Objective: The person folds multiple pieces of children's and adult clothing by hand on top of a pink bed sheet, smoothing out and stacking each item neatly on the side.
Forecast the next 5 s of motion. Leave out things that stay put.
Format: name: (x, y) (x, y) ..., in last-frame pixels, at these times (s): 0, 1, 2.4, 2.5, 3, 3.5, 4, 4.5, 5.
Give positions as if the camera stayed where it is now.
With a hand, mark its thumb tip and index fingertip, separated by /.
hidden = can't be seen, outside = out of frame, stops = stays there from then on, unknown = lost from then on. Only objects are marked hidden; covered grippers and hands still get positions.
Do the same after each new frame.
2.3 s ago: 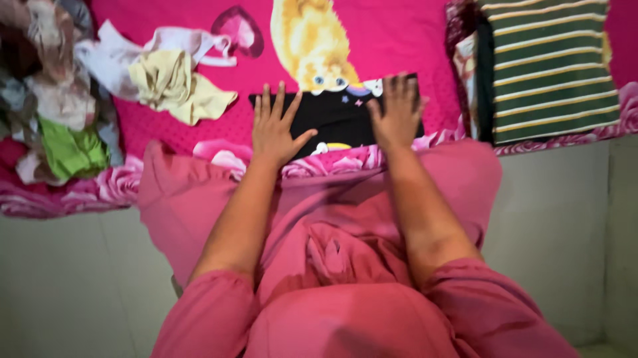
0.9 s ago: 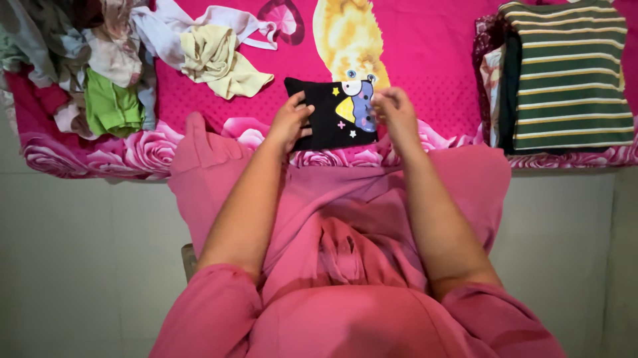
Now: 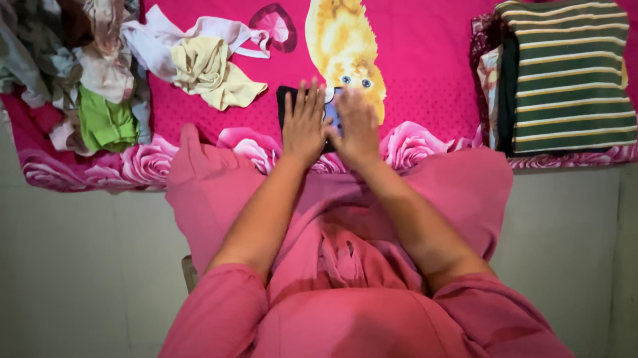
black cartoon-print shirt: (314, 117) (326, 76) (326, 106) (327, 108) (327, 124) (324, 124) (325, 127) (348, 123) (611, 65)
left hand: (327, 118)/(319, 84) (285, 80)/(313, 82) (306, 145)/(302, 140) (308, 148)/(303, 142) (315, 143)/(309, 161) (348, 138)/(356, 117) (334, 119)/(343, 97) (311, 121)/(321, 123) (552, 58)/(550, 39)
right hand: (330, 130)/(342, 97) (330, 134)/(332, 128) (310, 147)/(309, 117) (313, 141)/(316, 109) (346, 151)/(337, 158) (343, 143)/(341, 140) (344, 144)/(344, 141) (365, 133)/(365, 126) (576, 105)/(600, 95)

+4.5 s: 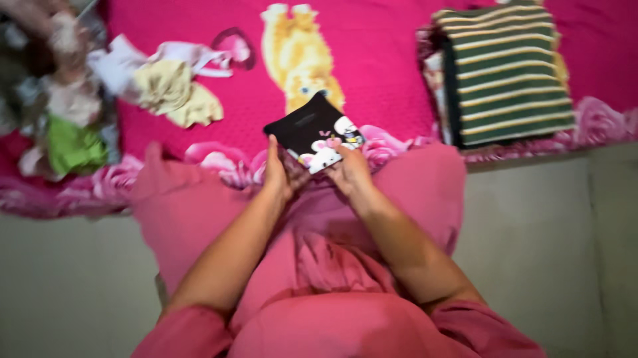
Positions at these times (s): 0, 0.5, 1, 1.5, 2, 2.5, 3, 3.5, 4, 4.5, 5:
black cartoon-print shirt: (314, 132) (526, 60) (520, 75) (548, 87) stops
white garment: hidden hidden hidden hidden hidden (53, 90) (76, 75) (111, 74) (182, 68) (278, 73) (278, 73)
red garment: (12, 147) (12, 147) (12, 147) (12, 147) (12, 147) (12, 147) (12, 147) (12, 147) (12, 147) (136, 126) (205, 39)
pale green patterned garment: outside outside outside outside outside outside outside (136, 123) (145, 137) (145, 137) (113, 29)
light blue garment: outside outside outside outside outside outside (156, 93) (219, 109) (206, 10) (203, 116) hidden
left hand: (283, 135)/(294, 136) (488, 59)/(486, 43) (481, 104)/(474, 101) (351, 104)/(362, 107) (205, 114)/(206, 105) (104, 132)/(68, 135) (116, 129)/(71, 127) (112, 105)/(99, 95) (208, 66)/(212, 51) (144, 126)/(122, 107) (183, 81)/(162, 59)
right hand: (335, 142)/(335, 135) (520, 98)/(540, 88) (516, 113)/(538, 113) (341, 104)/(342, 89) (298, 160)/(292, 130) (186, 123)/(161, 86) (198, 110)/(164, 85) (247, 132)/(220, 115) (271, 134)/(271, 122) (203, 109)/(178, 54) (223, 25)/(215, 8)

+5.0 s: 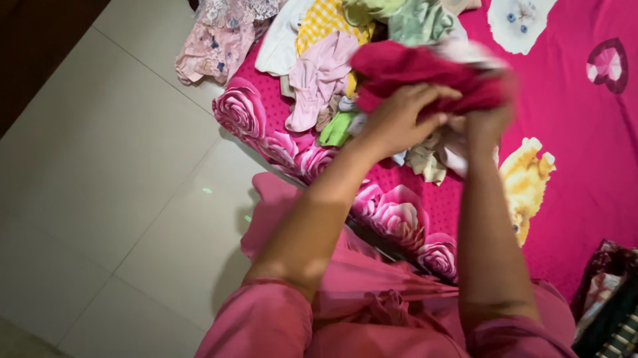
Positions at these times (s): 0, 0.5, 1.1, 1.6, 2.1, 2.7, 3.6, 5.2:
yellow T-shirt with green sleeves: hidden (358, 61) (358, 61) (366, 64) (375, 60) (619, 226) (532, 256) outside
red garment: (424, 75) (491, 148) stops
pale green patterned garment: (419, 25) (405, 73) (515, 33) (505, 38) (505, 38) (505, 38) (505, 38) hidden
light blue garment: hidden hidden (479, 86) (481, 107) stops
left hand: (440, 113)/(446, 87) (315, 40)/(305, 28) (326, 45)/(323, 34) (343, 64)/(343, 52) (339, 53)/(339, 38) (460, 200)/(472, 186) (426, 232)/(430, 230) (542, 183)/(552, 184)
right hand: (475, 94)/(487, 82) (395, 116)/(433, 81) (502, 88)/(548, 66) (353, 109)/(359, 94) (416, 41)/(418, 47) outside (474, 302)/(474, 297) outside

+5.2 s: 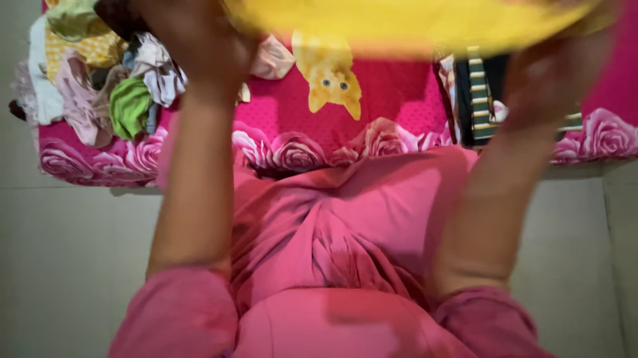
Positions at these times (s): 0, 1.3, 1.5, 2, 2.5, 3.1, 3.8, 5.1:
yellow T-shirt with green sleeves: (409, 24) (331, 88) (331, 82) (332, 87) (331, 114) (324, 143) (334, 159) (360, 152)
left hand: (253, 26)/(246, 21) (313, 138)/(311, 139) (312, 127)/(310, 129) (309, 133)/(316, 122) (302, 142)/(304, 121) (316, 159)/(324, 148) (309, 150)/(318, 138) (350, 185)/(355, 176)
right hand: (544, 7)/(529, 9) (356, 132)/(359, 131) (357, 125)/(361, 124) (359, 140)/(356, 127) (338, 166)/(343, 149) (342, 145)/(330, 144) (362, 126)/(353, 123) (364, 116)/(355, 110)

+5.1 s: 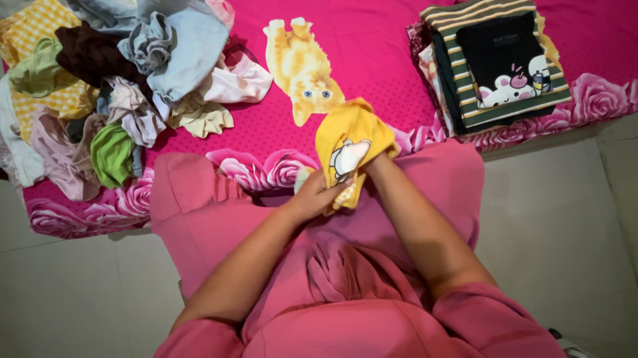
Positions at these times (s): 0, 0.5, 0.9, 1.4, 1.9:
yellow T-shirt with green sleeves: (351, 149) (304, 140) (297, 146) (331, 129) (313, 135)
left hand: (348, 182)/(350, 173) (256, 129)/(267, 128) (280, 132)/(290, 122) (293, 156)/(300, 148) (257, 136)/(237, 125)
right hand: (349, 114)/(339, 110) (389, 97)/(381, 84) (333, 145)/(334, 141) (336, 131)/(338, 112) (363, 121)/(352, 100)

